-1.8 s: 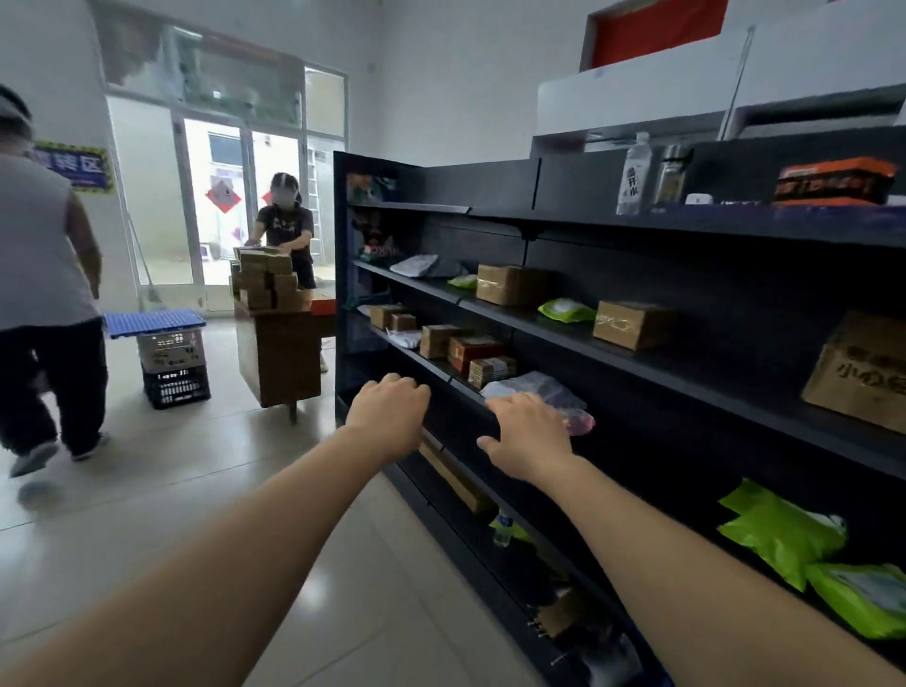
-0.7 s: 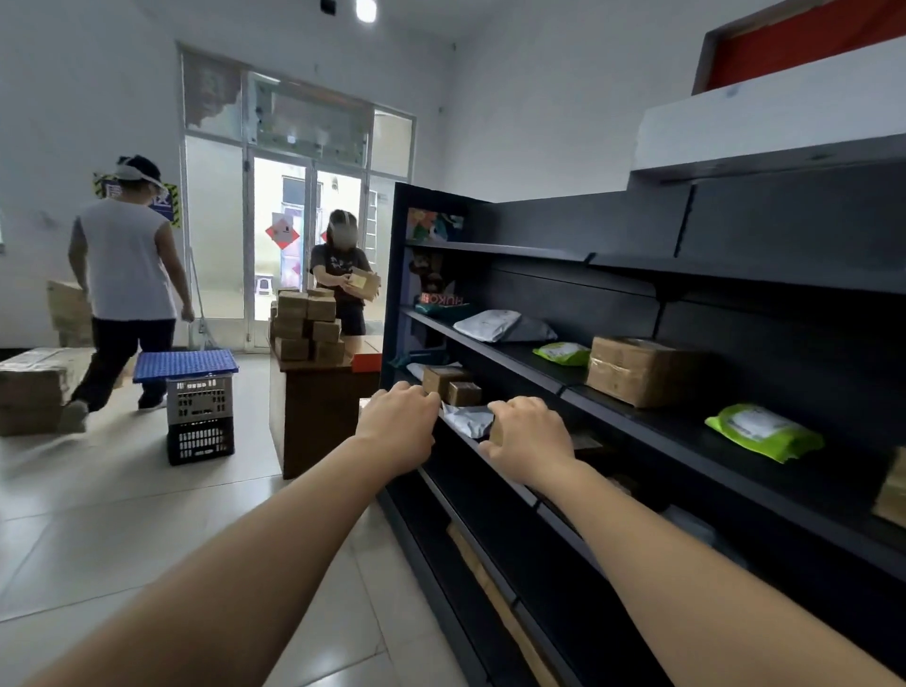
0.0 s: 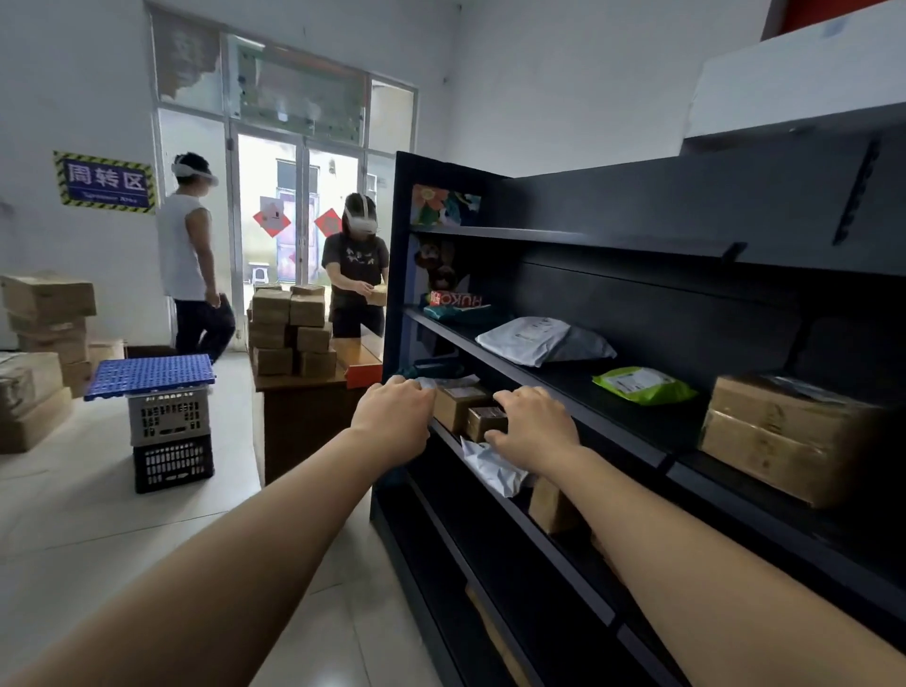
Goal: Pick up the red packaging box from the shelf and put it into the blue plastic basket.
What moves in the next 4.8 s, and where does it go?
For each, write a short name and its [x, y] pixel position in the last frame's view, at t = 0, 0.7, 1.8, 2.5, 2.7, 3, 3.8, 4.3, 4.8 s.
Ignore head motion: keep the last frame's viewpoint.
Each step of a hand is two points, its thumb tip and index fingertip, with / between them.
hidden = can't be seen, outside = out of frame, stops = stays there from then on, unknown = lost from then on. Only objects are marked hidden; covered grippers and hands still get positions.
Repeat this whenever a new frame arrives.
red packaging box: [456, 299] [456, 299] [456, 299] [456, 299] [456, 299] [456, 299] [451, 303] [458, 294] [474, 278]
left hand: [429, 423]/[433, 391] [429, 347]/[431, 332] [428, 305]/[428, 300] [443, 312]/[440, 312] [444, 310]/[444, 311] [454, 306]/[457, 307] [439, 289]/[439, 293] [441, 292]/[442, 288] [447, 284]/[457, 275]
right hand: [483, 430]/[497, 399] [462, 349]/[472, 334] [452, 309]/[459, 314] [463, 318]/[469, 320] [467, 313]/[469, 314] [477, 309]/[478, 312] [443, 293]/[448, 300] [445, 293]/[453, 289] [454, 286]/[462, 280]

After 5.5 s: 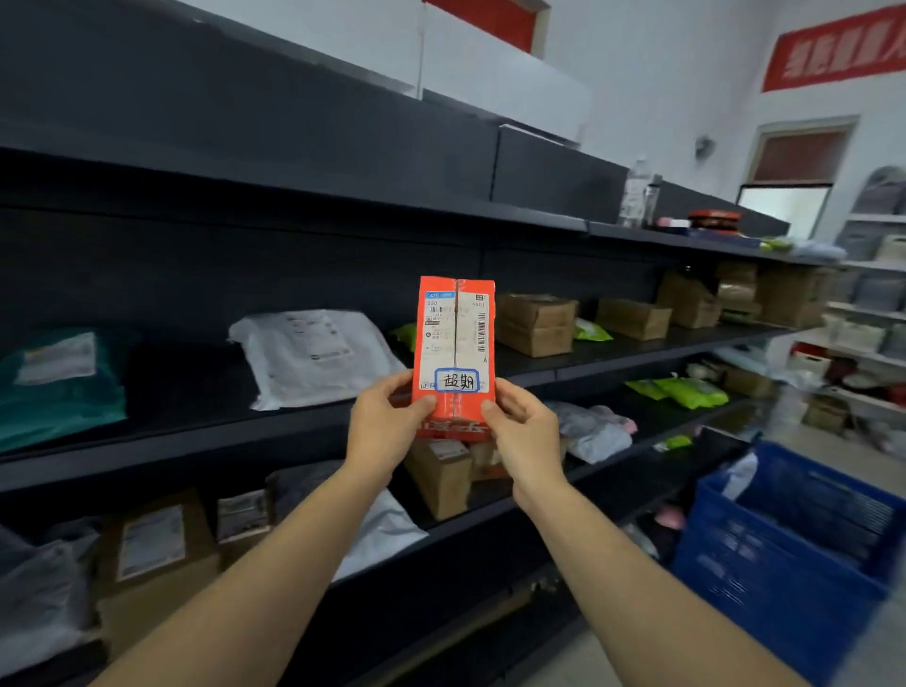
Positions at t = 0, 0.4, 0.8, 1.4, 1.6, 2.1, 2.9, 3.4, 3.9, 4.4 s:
red packaging box: [454, 357] [625, 404] [727, 411] [830, 418] [862, 424] [884, 424] [884, 437] [845, 459] [824, 494] [800, 559]
left hand: [434, 394]/[422, 369] [609, 433]/[595, 408] [708, 435]/[705, 418] [814, 438]/[805, 424] [845, 443]/[833, 431] [870, 440]/[858, 433] [876, 458]/[860, 449] [843, 484]/[827, 481] [830, 523]/[820, 520] [805, 589]/[807, 587]
right hand: [485, 401]/[489, 374] [654, 447]/[655, 422] [753, 448]/[752, 431] [851, 448]/[853, 438] [884, 450]/[882, 441] [902, 446]/[900, 438] [898, 461]/[888, 453] [863, 483]/[851, 476] [840, 519]/[829, 515] [814, 585]/[810, 586]

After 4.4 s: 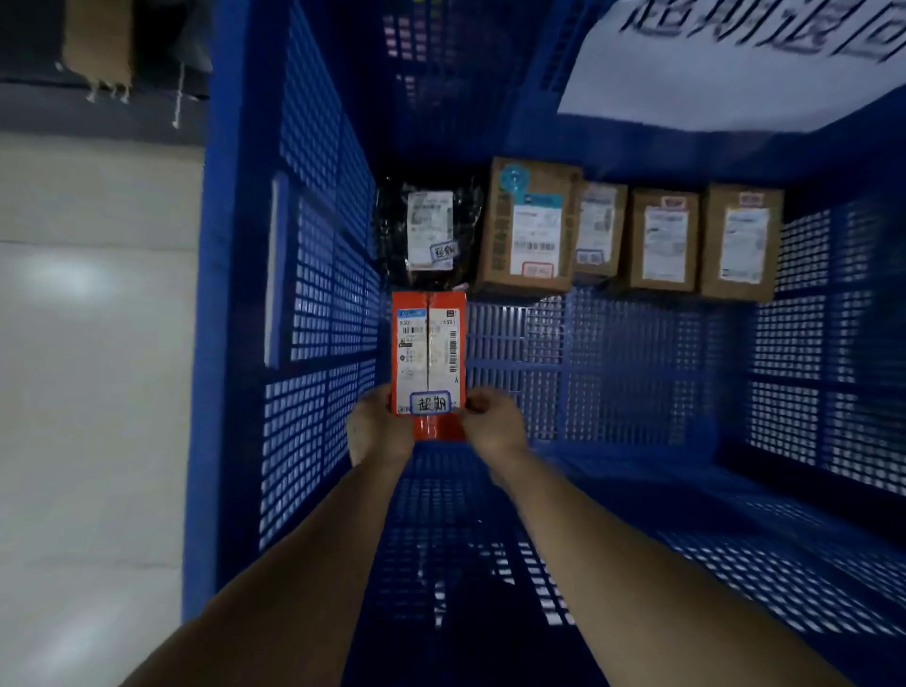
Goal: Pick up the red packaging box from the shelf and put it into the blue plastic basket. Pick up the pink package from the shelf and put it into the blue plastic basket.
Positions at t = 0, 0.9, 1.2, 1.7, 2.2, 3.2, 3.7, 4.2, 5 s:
red packaging box: [429, 363] [413, 397] stops
left hand: [408, 396]/[416, 398] [396, 436]/[376, 418] [409, 415]/[407, 392] [379, 333]/[399, 229] unknown
right hand: [456, 408]/[452, 401] [416, 423]/[413, 432] [458, 417]/[461, 408] [513, 345]/[515, 249] unknown

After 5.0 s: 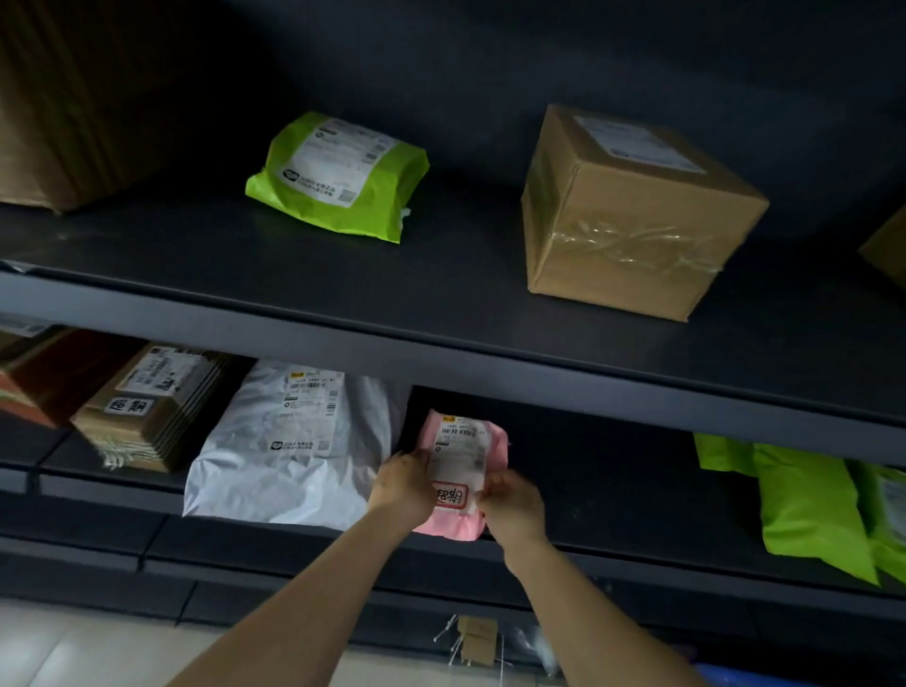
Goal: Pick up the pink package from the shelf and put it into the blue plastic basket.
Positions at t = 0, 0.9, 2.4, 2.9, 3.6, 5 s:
pink mailer package: [457, 475] outside outside outside outside outside
left hand: [416, 469]/[427, 459] outside outside outside outside outside
right hand: [485, 497]/[473, 494] outside outside outside outside outside

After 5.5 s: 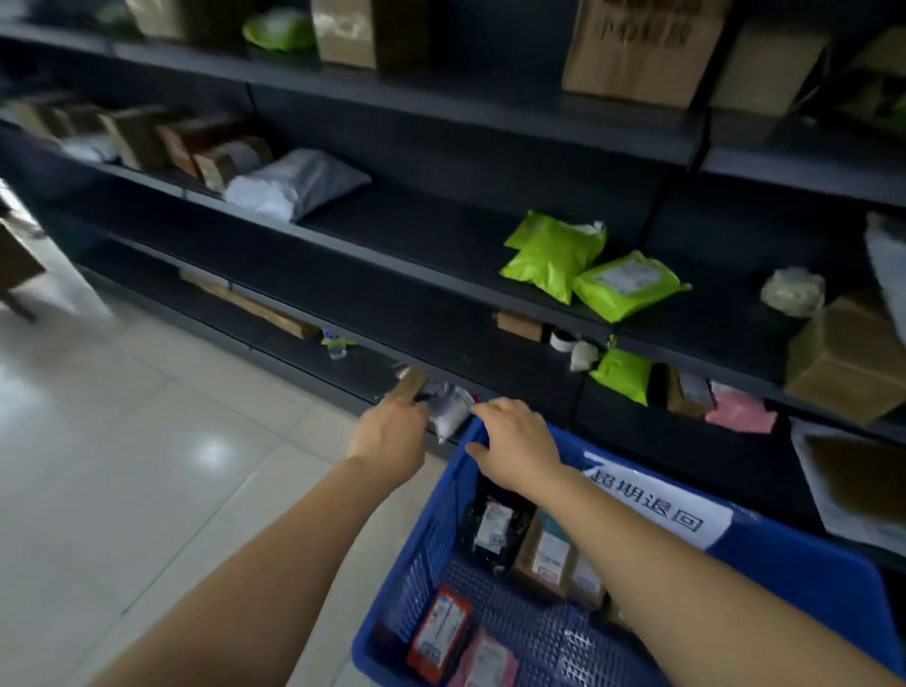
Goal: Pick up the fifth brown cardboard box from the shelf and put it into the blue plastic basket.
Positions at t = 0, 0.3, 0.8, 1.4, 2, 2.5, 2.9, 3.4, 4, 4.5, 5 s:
small narrow brown cardboard box: [232, 162] [232, 162] [232, 162] [232, 162] [232, 162] [232, 162] [232, 162] [232, 162] [231, 164] [198, 145] [155, 143]
light gray mailer bag: [294, 184] [294, 184] [294, 184] [294, 184] [294, 184] [288, 192] [282, 186] [280, 178] [317, 197] stops
left hand: [414, 429]/[420, 412] [289, 351]/[293, 330] [79, 221]/[84, 204] [140, 146]/[145, 140] [213, 160]/[219, 156] [252, 181]/[251, 181] [244, 185]/[257, 182] [242, 165]/[257, 162] [214, 158]/[224, 165] [175, 148]/[189, 146] [126, 155]/[140, 145]
right hand: [465, 441]/[475, 410] [354, 351]/[365, 310] [167, 226]/[188, 190] [212, 153]/[229, 135] [264, 166]/[277, 166] [293, 185]/[320, 191] [306, 193]/[304, 193] [293, 175]/[308, 168] [228, 161]/[239, 168] [196, 159]/[210, 155] [149, 169]/[168, 157]

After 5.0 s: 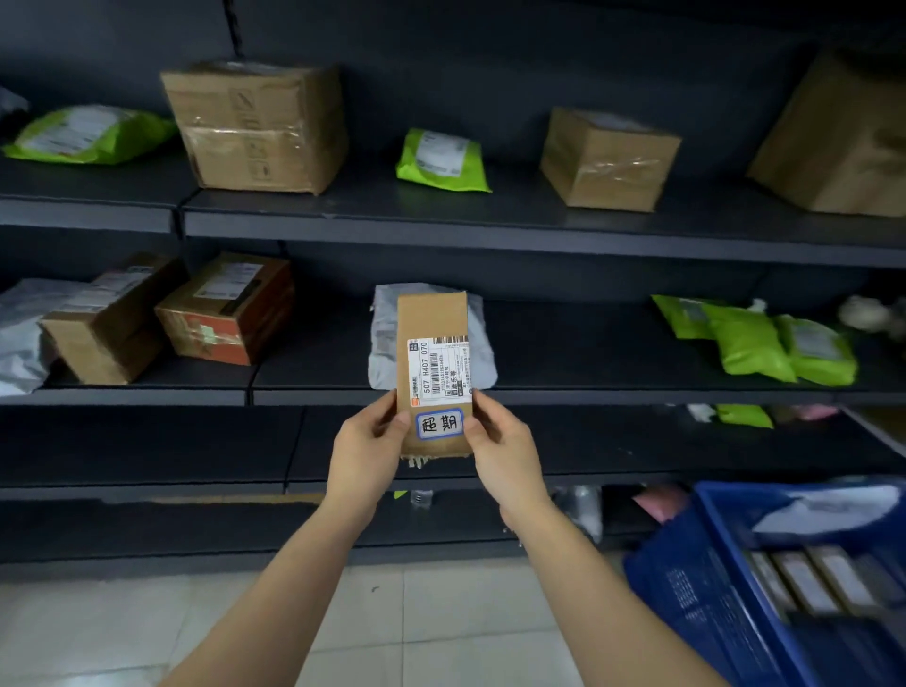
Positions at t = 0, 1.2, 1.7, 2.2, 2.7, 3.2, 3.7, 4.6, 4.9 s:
small narrow brown cardboard box: [435, 374] outside outside outside outside outside outside outside outside
left hand: [403, 411]/[411, 385] outside outside outside outside outside outside outside outside/[858, 678]
right hand: [465, 421]/[464, 389] outside outside outside outside outside outside outside outside/[886, 666]

